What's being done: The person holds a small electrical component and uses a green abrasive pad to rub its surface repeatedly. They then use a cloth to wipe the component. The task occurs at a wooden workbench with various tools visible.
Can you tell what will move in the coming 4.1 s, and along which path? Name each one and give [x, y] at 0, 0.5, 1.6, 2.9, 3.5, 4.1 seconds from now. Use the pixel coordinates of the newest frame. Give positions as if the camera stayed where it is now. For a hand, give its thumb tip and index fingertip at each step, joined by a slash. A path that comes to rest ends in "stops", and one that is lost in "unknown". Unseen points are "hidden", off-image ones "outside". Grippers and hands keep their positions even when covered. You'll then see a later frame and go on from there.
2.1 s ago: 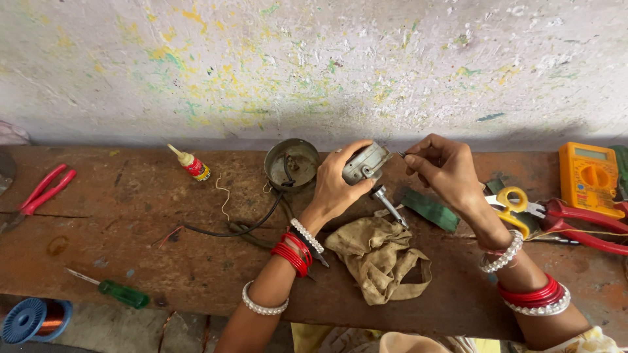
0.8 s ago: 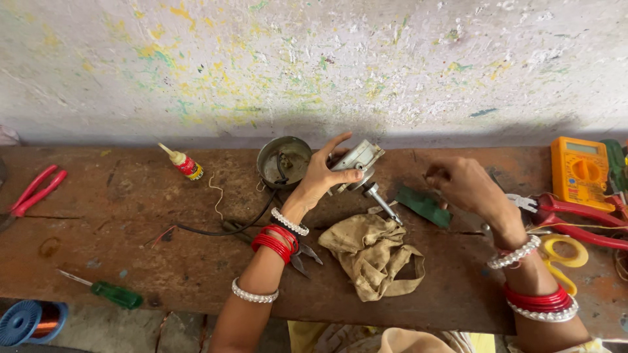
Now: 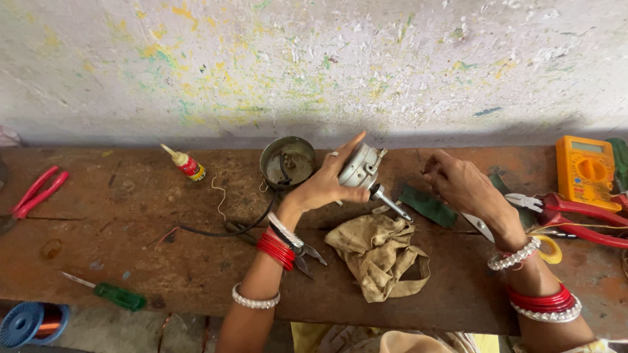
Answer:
green abrasive sandpaper piece: [427, 206] [427, 206] [429, 188] [371, 184] [390, 185] [389, 201]
left hand: [370, 199]/[367, 132] [368, 205]/[356, 145] [357, 202]/[358, 134] [363, 158]/[360, 129] [355, 152]/[348, 124] [348, 135]/[355, 138]
right hand: [432, 172]/[430, 169] [422, 178]/[418, 172] [432, 181]/[435, 180] [370, 168]/[367, 159] [387, 171]/[381, 166] [379, 190]/[375, 186]

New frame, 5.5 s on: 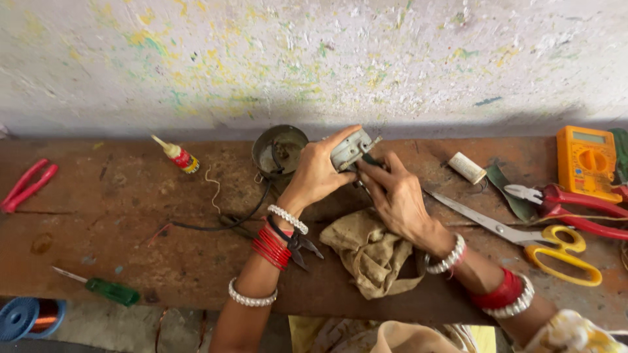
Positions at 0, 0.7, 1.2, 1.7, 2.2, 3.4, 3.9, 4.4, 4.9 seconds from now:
green abrasive sandpaper piece: [369, 163] [366, 159] [367, 159] [371, 164] [361, 170] [386, 160] [390, 162] [359, 176] [364, 167]
right hand: [364, 174]/[360, 159] [364, 172]/[361, 160] [373, 170]/[367, 155] [377, 167]/[375, 148] [367, 170]/[361, 157] [401, 151]/[401, 147] [395, 161]/[391, 157] [373, 173]/[363, 158] [369, 165]/[362, 156]

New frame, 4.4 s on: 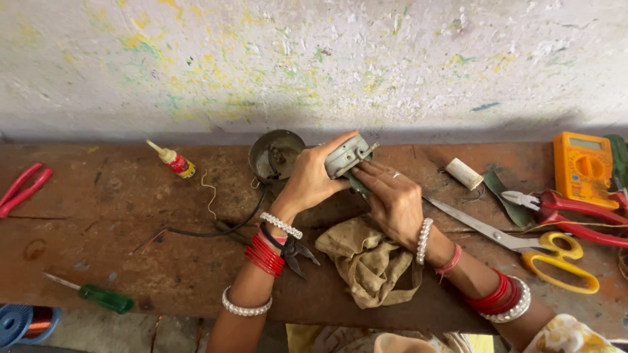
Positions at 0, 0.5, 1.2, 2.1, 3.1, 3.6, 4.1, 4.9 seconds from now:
green abrasive sandpaper piece: [357, 181] [362, 172] [353, 172] [359, 169] [354, 175] [362, 169] [356, 175] [351, 179]

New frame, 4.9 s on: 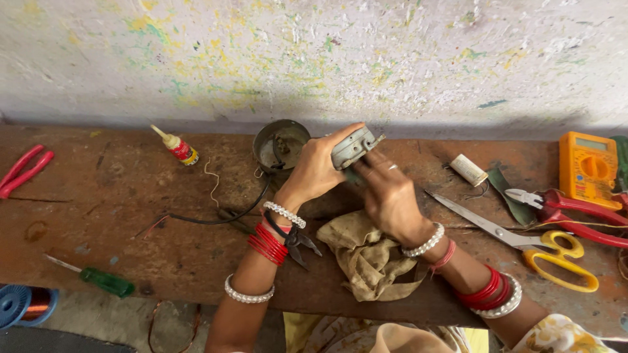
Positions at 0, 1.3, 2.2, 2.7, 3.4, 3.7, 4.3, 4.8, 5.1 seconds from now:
green abrasive sandpaper piece: [355, 176] [357, 176] [364, 166] [356, 173] [365, 164] [376, 161] [363, 171] [367, 171] [372, 166]
right hand: [373, 171]/[360, 153] [363, 175]/[359, 163] [363, 175]/[359, 160] [364, 179]/[359, 161] [368, 168]/[368, 151] [378, 162]/[377, 175] [373, 174]/[364, 156] [371, 180]/[370, 159] [377, 177]/[373, 156]

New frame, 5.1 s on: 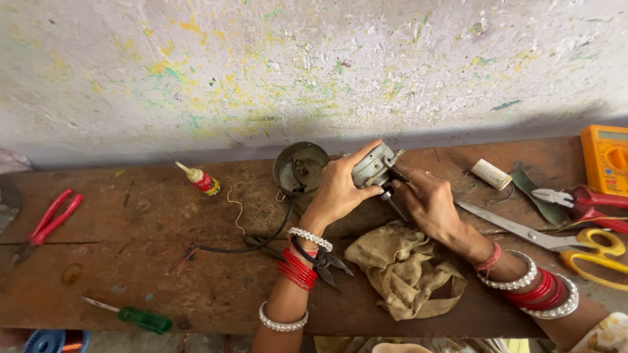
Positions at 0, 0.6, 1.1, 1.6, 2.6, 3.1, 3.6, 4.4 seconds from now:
green abrasive sandpaper piece: [395, 176] [388, 186] [380, 193] [385, 183] [386, 185] [391, 191] [389, 193] [384, 189]
right hand: [401, 187]/[395, 166] [397, 199]/[384, 177] [400, 200]/[382, 180] [393, 191]/[389, 170] [395, 189]/[382, 172] [406, 197]/[390, 177] stops

